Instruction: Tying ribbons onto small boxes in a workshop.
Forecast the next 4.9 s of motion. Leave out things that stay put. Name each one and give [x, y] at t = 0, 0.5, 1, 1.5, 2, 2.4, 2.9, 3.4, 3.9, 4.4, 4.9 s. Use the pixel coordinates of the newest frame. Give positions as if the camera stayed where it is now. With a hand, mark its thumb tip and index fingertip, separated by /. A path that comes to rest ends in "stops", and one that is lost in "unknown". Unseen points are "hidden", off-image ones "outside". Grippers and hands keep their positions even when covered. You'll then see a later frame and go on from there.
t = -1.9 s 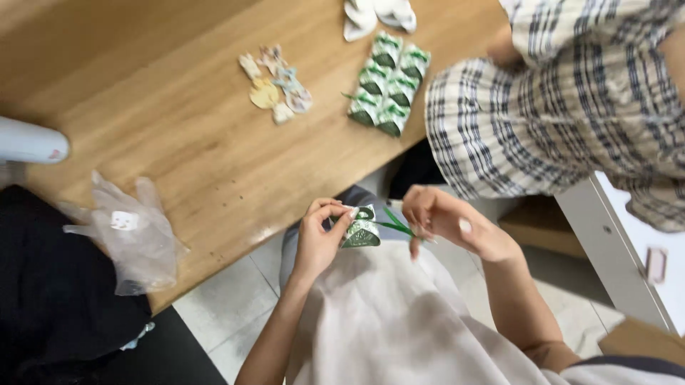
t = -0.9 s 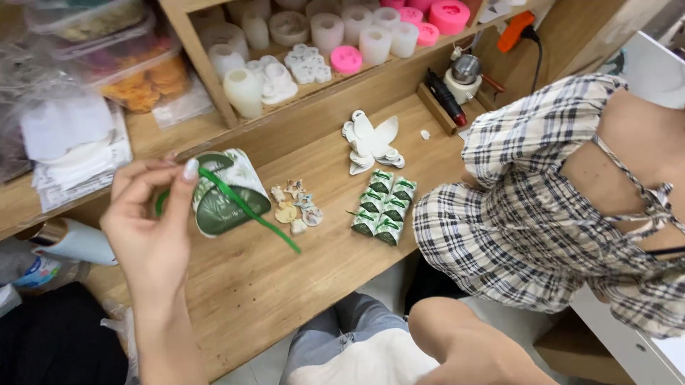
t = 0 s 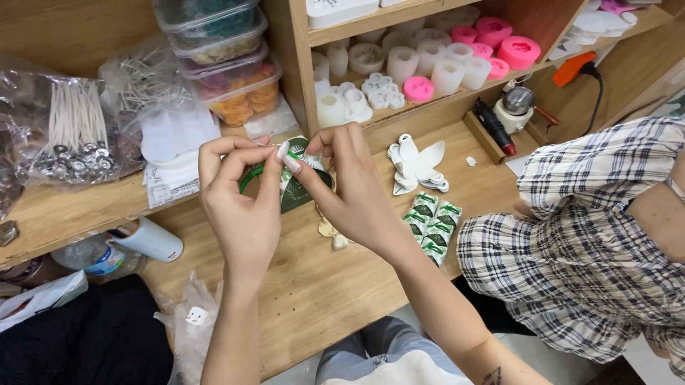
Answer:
green and white leaf-print gift box: [299, 174] [341, 208] [372, 243] [395, 290] [390, 382] [429, 378] [436, 351] [442, 362] [434, 354] [449, 359] [447, 358]
green satin ribbon: [273, 164] [326, 209] [372, 246] [393, 273] [387, 351] [419, 331] [416, 308] [407, 305] [428, 302] [440, 316] [437, 323]
left hand: [276, 154]/[271, 154] [325, 201]/[319, 197] [360, 243]/[357, 238] [368, 266]/[368, 264] [376, 358]/[377, 359] [418, 342]/[419, 342] [431, 324]/[433, 326] [436, 332]/[434, 327] [428, 326]/[430, 327] [437, 335]/[435, 329] [440, 342]/[437, 334]
right hand: [293, 167]/[314, 147] [337, 236]/[344, 200] [377, 265]/[397, 241] [427, 281]/[418, 270] [408, 310]/[400, 308] [455, 326]/[439, 352] [433, 315]/[435, 317] [432, 321]/[436, 324] [441, 301]/[440, 306] [442, 302]/[440, 306] [436, 314]/[437, 320]

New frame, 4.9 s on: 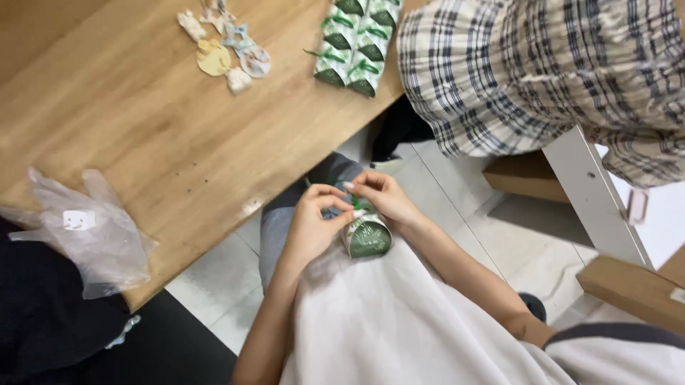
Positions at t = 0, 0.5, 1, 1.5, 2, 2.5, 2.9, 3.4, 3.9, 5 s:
green and white leaf-print gift box: [367, 234] [367, 242] [356, 225] [358, 224] [358, 236] [375, 226] [292, 174] outside outside outside
green satin ribbon: [354, 200] [354, 222] [347, 221] hidden hidden hidden [260, 154] outside hidden outside
left hand: [357, 221]/[353, 214] [359, 228]/[352, 225] [348, 228]/[342, 221] [349, 227]/[344, 222] [352, 227]/[345, 220] [375, 225]/[365, 221] [260, 161]/[260, 161] outside outside outside
right hand: [353, 190]/[356, 195] [364, 209]/[362, 212] [352, 210]/[354, 214] [356, 209]/[358, 215] [352, 216]/[356, 223] [373, 205]/[368, 212] [385, 114]/[378, 111] unknown

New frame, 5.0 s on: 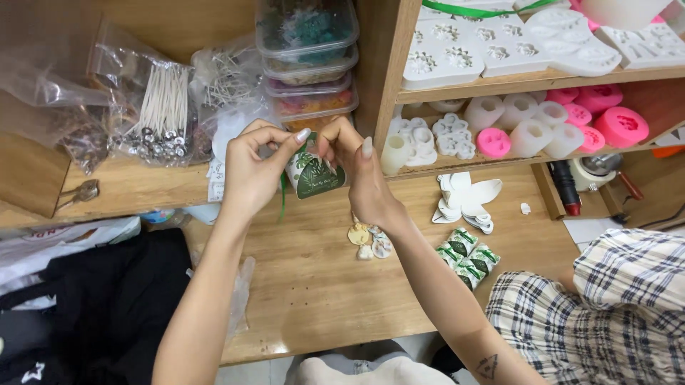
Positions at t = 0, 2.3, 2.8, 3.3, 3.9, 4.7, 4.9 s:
green and white leaf-print gift box: [314, 169] [224, 202] [221, 212] [250, 191] [315, 143] [188, 151] [180, 169]
green satin ribbon: [294, 160] [218, 192] [218, 200] [245, 182] [314, 128] [187, 152] [182, 166]
left hand: [301, 140]/[298, 141] [216, 176]/[212, 167] [217, 183]/[211, 176] [241, 162]/[233, 156] [312, 118]/[302, 119] [171, 127]/[163, 128] [171, 140]/[160, 142]

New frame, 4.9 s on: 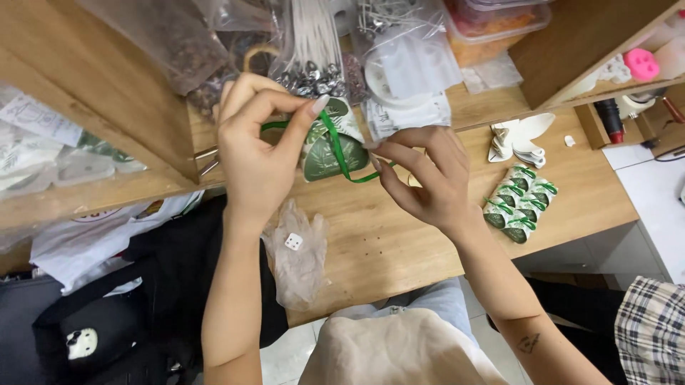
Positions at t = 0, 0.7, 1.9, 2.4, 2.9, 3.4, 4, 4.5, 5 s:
green and white leaf-print gift box: [332, 142] [337, 135] [343, 150] [355, 146] [349, 136] [345, 139] [347, 142] [347, 145] [342, 146]
green satin ribbon: [334, 137] [331, 127] [339, 111] [334, 104] [328, 103] [344, 78] [369, 74] [345, 109] [380, 120]
left hand: [319, 103]/[305, 106] [324, 107]/[312, 110] [327, 125]/[319, 114] [336, 125]/[328, 119] [328, 116]/[320, 104] [329, 112]/[322, 102] [325, 111]/[319, 108] [325, 110]/[321, 105] [323, 115]/[317, 113]
right hand: [379, 159]/[381, 149] [329, 161]/[350, 138] [353, 64]/[330, 72] [348, 49]/[319, 61] [365, 52]/[323, 66] [364, 45]/[332, 45] [488, 114]/[401, 82] [453, 90]/[360, 72] [469, 31]/outside

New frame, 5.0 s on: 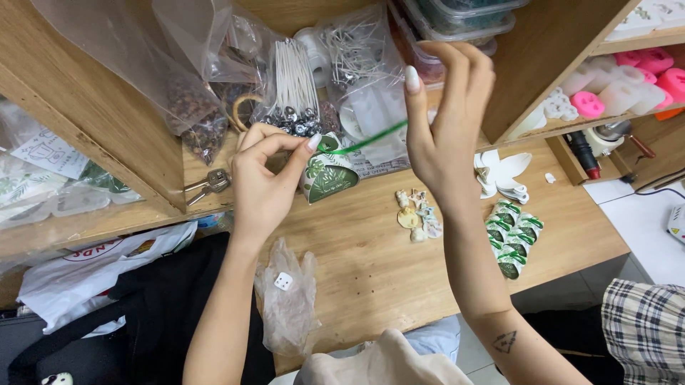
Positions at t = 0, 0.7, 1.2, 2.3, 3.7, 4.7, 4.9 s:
green satin ribbon: [355, 145] [331, 146] [340, 132] [329, 125] [327, 122] [337, 104] [338, 100]
left hand: [311, 145]/[306, 143] [309, 138]/[304, 137] [313, 139]/[308, 136] [324, 144]/[310, 118] [325, 148]/[317, 143] [316, 129]/[308, 126] [316, 132]/[307, 129]
right hand: [412, 74]/[411, 53] [339, 150]/[354, 146] [337, 139]/[348, 139] [327, 128]/[330, 118] [320, 104]/[330, 99] [341, 94]/[358, 64] [439, 106]/[393, 105]

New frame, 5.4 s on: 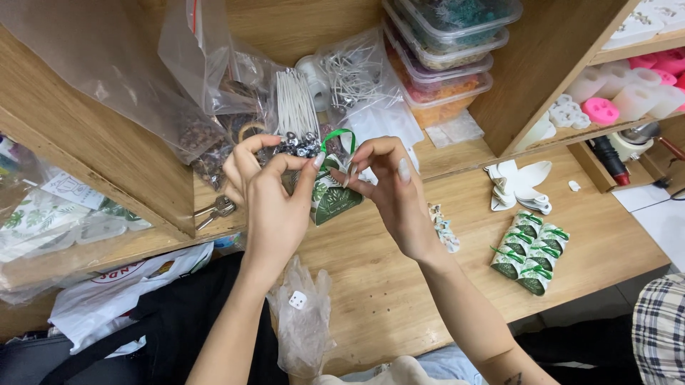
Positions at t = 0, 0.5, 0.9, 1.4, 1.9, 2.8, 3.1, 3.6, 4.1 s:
green and white leaf-print gift box: [334, 192] [338, 196] [337, 197] [336, 200] [338, 200] [350, 202] stops
green satin ribbon: [333, 136] [330, 176] [359, 174] [345, 181] [352, 169] [347, 164] stops
left hand: [317, 167]/[308, 169] [319, 172]/[312, 171] [323, 171]/[313, 173] [322, 175]/[314, 174] [322, 172]/[314, 174] [334, 185]/[324, 181] [341, 187]/[332, 182] [343, 179]/[336, 161] [343, 181]/[341, 165]
right hand: [404, 167]/[362, 159] [406, 157]/[353, 158] [469, 132]/[418, 137] [345, 189]/[351, 166] [347, 171]/[357, 159] [340, 160]/[347, 147] [340, 160]/[348, 148] [342, 158]/[346, 150] [345, 158]/[347, 150]

